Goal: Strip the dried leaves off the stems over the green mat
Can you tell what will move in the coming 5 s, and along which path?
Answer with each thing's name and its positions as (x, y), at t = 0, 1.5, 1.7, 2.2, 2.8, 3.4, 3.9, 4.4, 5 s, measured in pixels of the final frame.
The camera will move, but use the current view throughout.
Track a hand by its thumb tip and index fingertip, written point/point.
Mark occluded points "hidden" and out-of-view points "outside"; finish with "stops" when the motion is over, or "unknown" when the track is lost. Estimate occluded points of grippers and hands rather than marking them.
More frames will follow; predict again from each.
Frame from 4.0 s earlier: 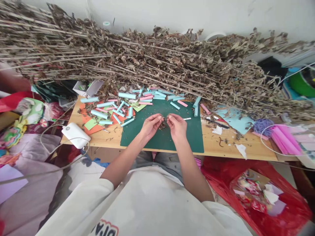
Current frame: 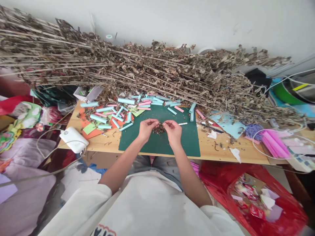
left hand: (160, 122)/(158, 121) (160, 124)/(161, 124) (162, 124)/(161, 125) (161, 126)/(163, 127) (155, 123)/(157, 124) (154, 129)/(157, 128) (158, 129)/(159, 128) (158, 126)/(158, 125) (150, 125)/(156, 123)
right hand: (164, 123)/(164, 123) (163, 126)/(161, 123) (164, 125)/(161, 125) (165, 126)/(163, 126) (169, 128)/(164, 126) (161, 130)/(159, 126) (161, 130)/(159, 127) (165, 127)/(163, 126) (164, 129)/(160, 126)

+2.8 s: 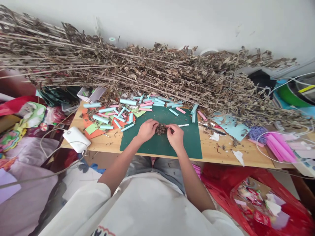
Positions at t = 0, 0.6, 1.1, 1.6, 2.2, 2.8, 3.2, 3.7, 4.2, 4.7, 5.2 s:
clump of dried leaves: (161, 130) (159, 130) (161, 128) (163, 127) (159, 128) (159, 127) (163, 130) (166, 128) (170, 127) (151, 129) hidden
thin white stick: (182, 125) (182, 125) (182, 125) (182, 125) (182, 125) (182, 125) (182, 125) (179, 125) (169, 126) stops
left hand: (157, 124)/(159, 125) (155, 130)/(159, 128) (160, 130)/(161, 129) (159, 127)/(160, 126) (152, 126)/(158, 124) (148, 128)/(155, 123) (163, 131)/(165, 124) (158, 128)/(163, 124) (154, 121)/(160, 121) (151, 122)/(155, 122) (145, 120)/(144, 122)
right hand: (171, 129)/(165, 127) (163, 131)/(161, 127) (163, 131)/(161, 128) (167, 128)/(165, 127) (166, 130)/(162, 127) (167, 128)/(165, 125) (170, 127)/(170, 124) (165, 132)/(162, 129) (164, 127)/(164, 123) (176, 127)/(171, 124) (176, 129)/(174, 127)

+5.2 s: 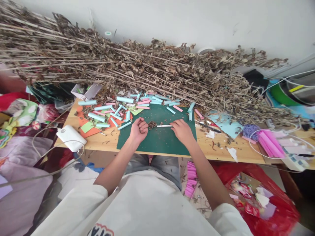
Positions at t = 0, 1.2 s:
thin white stick: (165, 126) (179, 122)
left hand: (142, 118)/(141, 120) (153, 118)/(158, 114)
right hand: (173, 127)/(171, 126) (159, 125)/(156, 124)

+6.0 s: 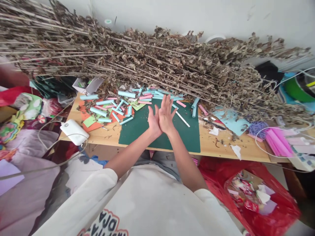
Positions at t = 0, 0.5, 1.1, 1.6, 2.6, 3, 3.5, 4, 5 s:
clump of dried leaves: hidden hidden (161, 122) (168, 118) (166, 119) (164, 119) (166, 118) (168, 120) (169, 120)
left hand: (151, 105)/(165, 99) (152, 106)/(167, 101) (151, 107)/(167, 104) (157, 107)/(167, 105) (166, 121)/(165, 117) (166, 119)/(165, 118) (165, 118)/(166, 118) (167, 122)/(167, 119) (161, 117)/(168, 118)
right hand: (157, 107)/(163, 93) (157, 107)/(163, 93) (175, 101)/(171, 88) (166, 119)/(166, 114) (167, 120)/(167, 116) (166, 120)/(164, 118) (169, 121)/(167, 119) (168, 122)/(168, 119) (174, 122)/(170, 119)

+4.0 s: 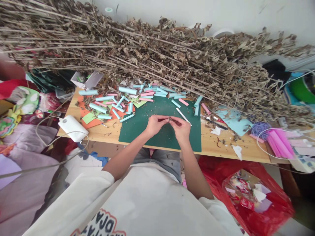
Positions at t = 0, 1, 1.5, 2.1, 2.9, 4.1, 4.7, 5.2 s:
clump of dried leaf bits: hidden hidden (155, 119) (150, 119) (151, 116) (143, 115) (155, 120) hidden
left hand: (169, 121)/(169, 118) (163, 116)/(170, 117) (156, 116)/(159, 114) (141, 110)/(143, 110) (151, 108)/(155, 105) (143, 106)/(148, 104) (158, 111)/(165, 109) (157, 106)/(169, 106)
right hand: (170, 121)/(170, 118) (176, 121)/(172, 118) (173, 119)/(169, 118) (149, 120)/(150, 115) (164, 112)/(159, 111) (160, 126)/(157, 125) (157, 114)/(155, 108) (149, 111)/(151, 98)

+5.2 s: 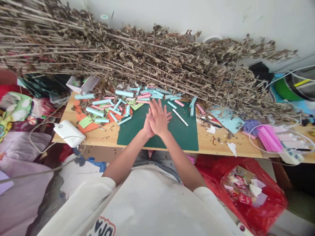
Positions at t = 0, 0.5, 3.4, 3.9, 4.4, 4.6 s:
right hand: (147, 112)/(147, 100) (148, 111)/(149, 97) (152, 111)/(160, 94) (151, 108)/(161, 92) (176, 102)/(174, 86) (170, 111)/(167, 103)

